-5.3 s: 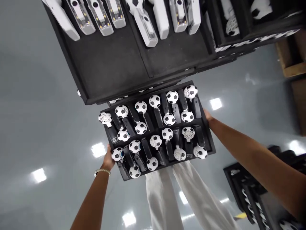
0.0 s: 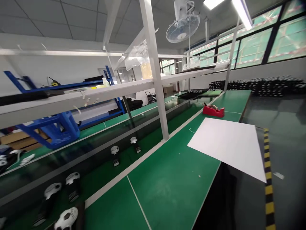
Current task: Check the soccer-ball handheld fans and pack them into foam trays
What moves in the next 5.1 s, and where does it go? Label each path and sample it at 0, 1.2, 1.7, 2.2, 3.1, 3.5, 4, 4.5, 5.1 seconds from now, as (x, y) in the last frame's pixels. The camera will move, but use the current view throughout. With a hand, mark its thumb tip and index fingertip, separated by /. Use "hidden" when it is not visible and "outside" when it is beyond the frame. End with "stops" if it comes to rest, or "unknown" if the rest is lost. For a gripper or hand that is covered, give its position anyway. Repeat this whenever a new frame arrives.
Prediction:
black foam tray with divider: hidden (217, 189) (169, 193) (179, 193) stops
soccer-ball handheld fan: (115, 155) (115, 155) (115, 155) (113, 152) (109, 145) (111, 166) (119, 176) (111, 203) (111, 200)
soccer-ball handheld fan: (135, 144) (135, 144) (135, 144) (130, 140) (116, 129) (120, 150) (120, 168) (108, 187) (115, 175)
soccer-ball handheld fan: (73, 185) (73, 185) (73, 185) (73, 185) (73, 185) (73, 185) (73, 185) (73, 185) (113, 156)

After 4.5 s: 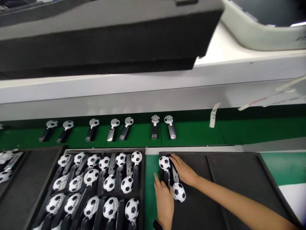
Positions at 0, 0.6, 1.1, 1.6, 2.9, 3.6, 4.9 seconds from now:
soccer-ball handheld fan: (177, 183) (188, 187) stops
soccer-ball handheld fan: (155, 127) (155, 127) (177, 128) (196, 212) (205, 183) (190, 175) (183, 174)
soccer-ball handheld fan: (170, 127) (174, 125) (212, 136) hidden (246, 204) (207, 191) (194, 181)
left hand: (168, 186)/(166, 185) (167, 155)/(158, 152) (169, 135)/(171, 136) (161, 174)/(184, 180) (211, 183)/(204, 176) (185, 177)/(184, 170) (172, 180)/(162, 167)
right hand: (181, 168)/(169, 158) (170, 132)/(176, 128) (198, 144)/(193, 137) (212, 162)/(192, 159) (229, 190)/(224, 185) (203, 182)/(197, 185) (190, 185)/(195, 166)

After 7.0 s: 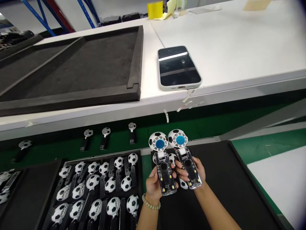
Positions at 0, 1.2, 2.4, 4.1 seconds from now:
soccer-ball handheld fan: (163, 163) outside (194, 163) (187, 162)
soccer-ball handheld fan: (185, 159) hidden (207, 159) (203, 157)
soccer-ball handheld fan: (105, 137) (105, 137) (105, 137) (127, 141)
left hand: (159, 173)/(167, 165) outside/(159, 225) (214, 171)/(198, 154) (124, 140)/(132, 139)
right hand: (191, 156)/(182, 165) outside (206, 158)/(198, 154) unknown

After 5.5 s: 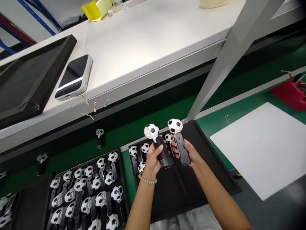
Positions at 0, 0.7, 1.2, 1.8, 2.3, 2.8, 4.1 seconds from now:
soccer-ball handheld fan: (158, 145) (186, 146) (179, 149) stops
soccer-ball handheld fan: (179, 141) (207, 143) (182, 137) stops
soccer-ball handheld fan: (42, 163) (42, 163) (42, 163) (42, 163) (33, 172) (40, 166) (167, 164)
soccer-ball handheld fan: (100, 137) (100, 137) (100, 137) (100, 137) (103, 140) (104, 139) (204, 155)
left hand: (162, 146)/(161, 139) (180, 144)/(187, 142) (175, 147)/(180, 147) (93, 173)/(96, 168) (57, 171)/(53, 171) (51, 164)/(59, 160) (170, 168)/(172, 156)
right hand: (183, 143)/(173, 138) (204, 141)/(204, 140) (183, 143)/(184, 136) (147, 139)/(153, 130) (106, 143)/(114, 137) (109, 141)/(115, 137) (198, 155)/(195, 150)

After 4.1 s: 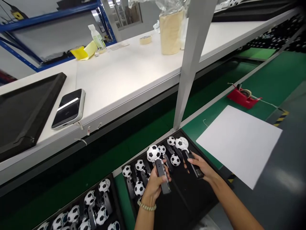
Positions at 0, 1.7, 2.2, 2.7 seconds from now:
soccer-ball handheld fan: (159, 168) (183, 147) stops
soccer-ball handheld fan: (188, 155) (187, 134) (186, 138) (183, 138)
left hand: (164, 175)/(165, 165) (190, 154)/(181, 148) unknown
right hand: (187, 158)/(184, 155) (190, 139)/(190, 137) (189, 144)/(188, 141) (185, 144)/(186, 140)

